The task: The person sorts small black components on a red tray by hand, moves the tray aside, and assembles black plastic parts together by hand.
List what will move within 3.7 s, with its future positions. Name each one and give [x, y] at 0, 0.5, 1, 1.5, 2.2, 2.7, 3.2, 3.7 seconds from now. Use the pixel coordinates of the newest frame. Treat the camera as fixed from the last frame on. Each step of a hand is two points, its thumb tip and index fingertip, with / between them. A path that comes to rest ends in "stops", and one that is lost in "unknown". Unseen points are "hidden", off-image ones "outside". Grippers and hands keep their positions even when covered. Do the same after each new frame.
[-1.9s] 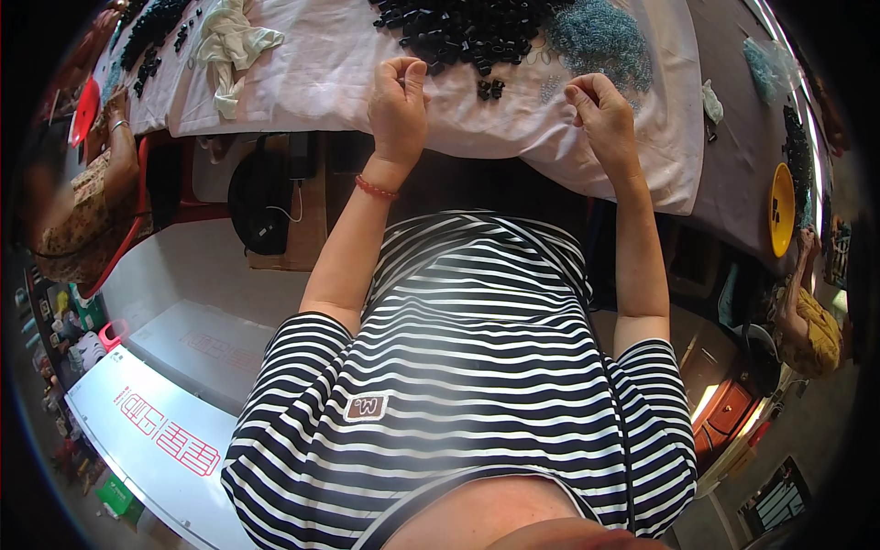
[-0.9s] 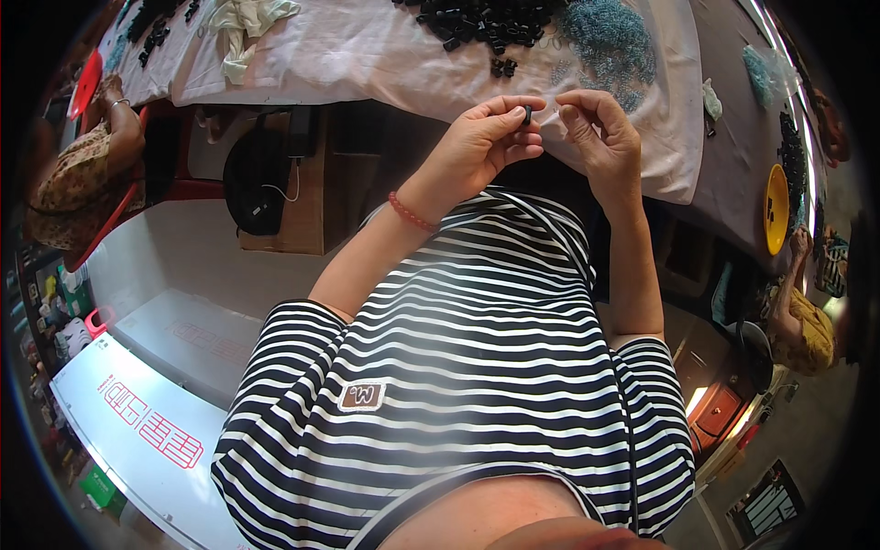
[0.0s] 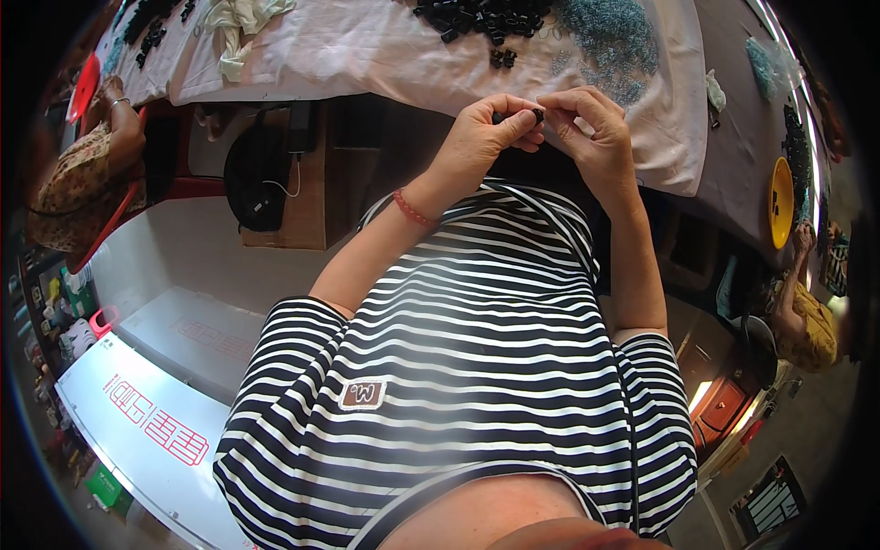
black plastic housing: [536, 115] [544, 125] [544, 132] [534, 116] [545, 124] stops
small black plastic insert: hidden hidden [507, 53] [552, 82] [558, 113] [551, 115] stops
left hand: [529, 114]/[538, 112] [533, 120]/[546, 121] [535, 128]/[548, 132] [522, 113]/[538, 115] [530, 122]/[544, 123] [533, 124]/[542, 123] stops
right hand: [546, 116]/[541, 101] [537, 79]/[537, 63] [518, 60]/[508, 49] [555, 83]/[546, 70] [565, 116]/[559, 101] [554, 118]/[553, 105] [551, 126]/[548, 112] [538, 138]/[543, 107]

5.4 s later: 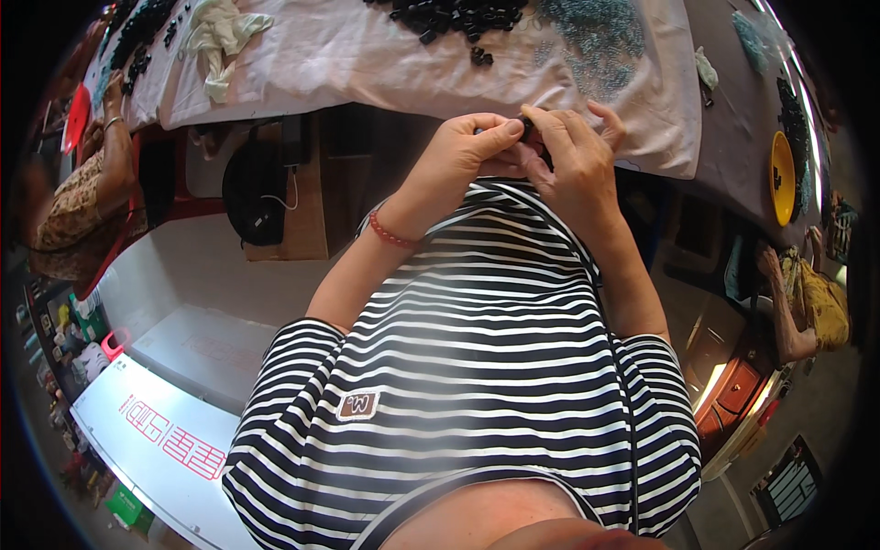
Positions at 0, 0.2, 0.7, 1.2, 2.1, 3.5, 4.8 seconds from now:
black plastic housing: [527, 129] [523, 129] [519, 124] hidden hidden [340, 37] [340, 37]
black plastic housing: [480, 131] hidden hidden hidden hidden [334, 50] [334, 50]
left hand: [515, 121]/[526, 138] [510, 122]/[518, 140] [518, 127]/[522, 143] [381, 38]/[369, 32] [370, 12]/[360, 6] [512, 34]/[515, 25] [532, 89]/[526, 75]
right hand: [525, 145]/[527, 112] [520, 149]/[525, 116] [521, 150]/[521, 124] [523, 128]/[515, 98] [522, 108]/[510, 84] [519, 107]/[512, 91] [583, 60]/[570, 26]

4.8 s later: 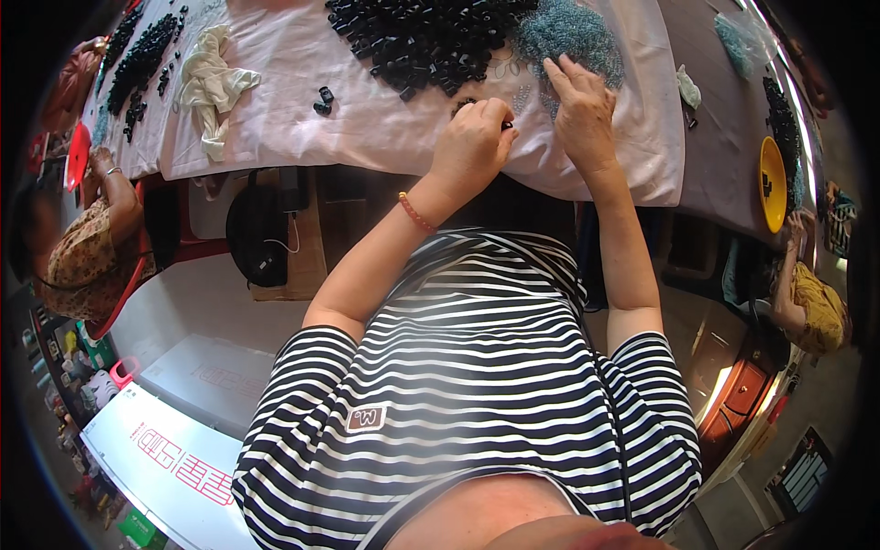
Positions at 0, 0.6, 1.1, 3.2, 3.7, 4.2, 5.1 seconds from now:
black plastic housing: [507, 125] [505, 131] [505, 131] hidden [502, 131] [493, 145] [491, 140]
right hand: [563, 96]/[549, 62] [558, 119]/[539, 93] [564, 116]/[547, 86] [578, 143]/[579, 132] [575, 148]/[582, 143] [571, 144]/[573, 130] [569, 141]/[571, 130]

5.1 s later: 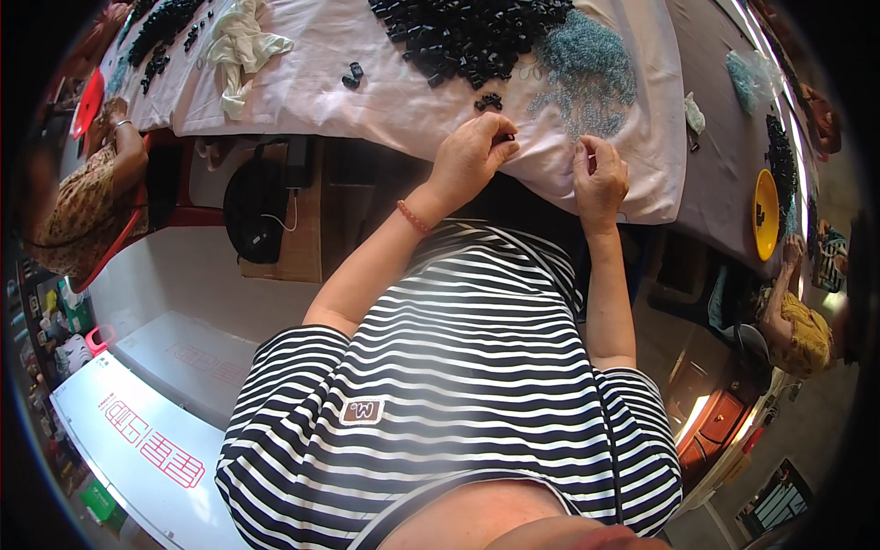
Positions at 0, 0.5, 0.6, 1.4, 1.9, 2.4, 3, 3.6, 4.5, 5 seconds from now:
right hand: [579, 150]/[582, 140] [579, 151]/[583, 141] [579, 152]/[583, 140] [578, 145]/[583, 139] [577, 145]/[582, 139] [581, 143]/[585, 137] [535, 140]/[534, 129] [529, 149]/[526, 137] [527, 160]/[520, 148] [515, 110]/[499, 91]

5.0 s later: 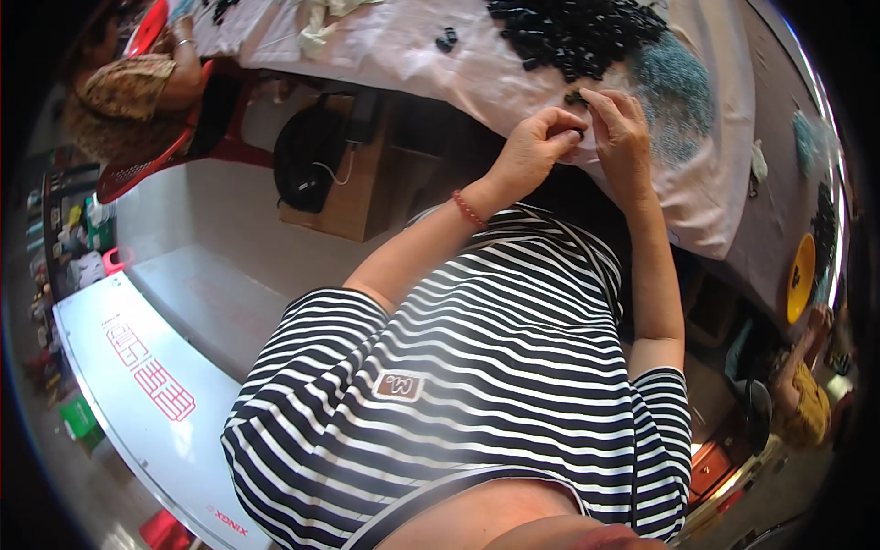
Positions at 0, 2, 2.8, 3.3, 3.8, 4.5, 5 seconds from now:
black plastic housing: [579, 135] hidden [561, 118] stops

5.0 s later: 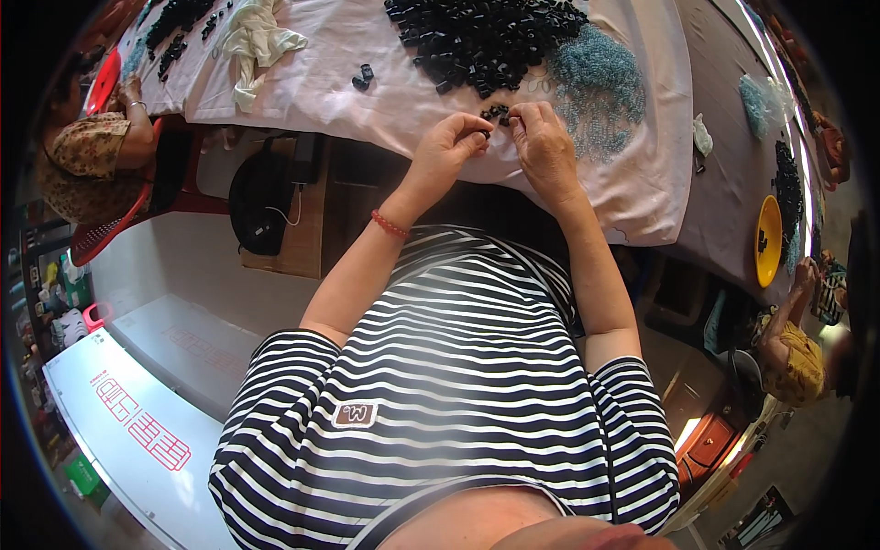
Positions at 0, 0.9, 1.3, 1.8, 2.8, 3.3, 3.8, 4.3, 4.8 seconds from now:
black plastic housing: [485, 135] [489, 131] [487, 137] [492, 144] [515, 172] [517, 177] stops
small black plastic insert: hidden [505, 121] hidden hidden [522, 169] stops
left hand: [482, 136]/[489, 130] [488, 134]/[495, 128] [485, 136]/[490, 132] [490, 143]/[496, 137] [508, 174]/[514, 164] [510, 177]/[516, 171] [513, 179]/[518, 173] unknown

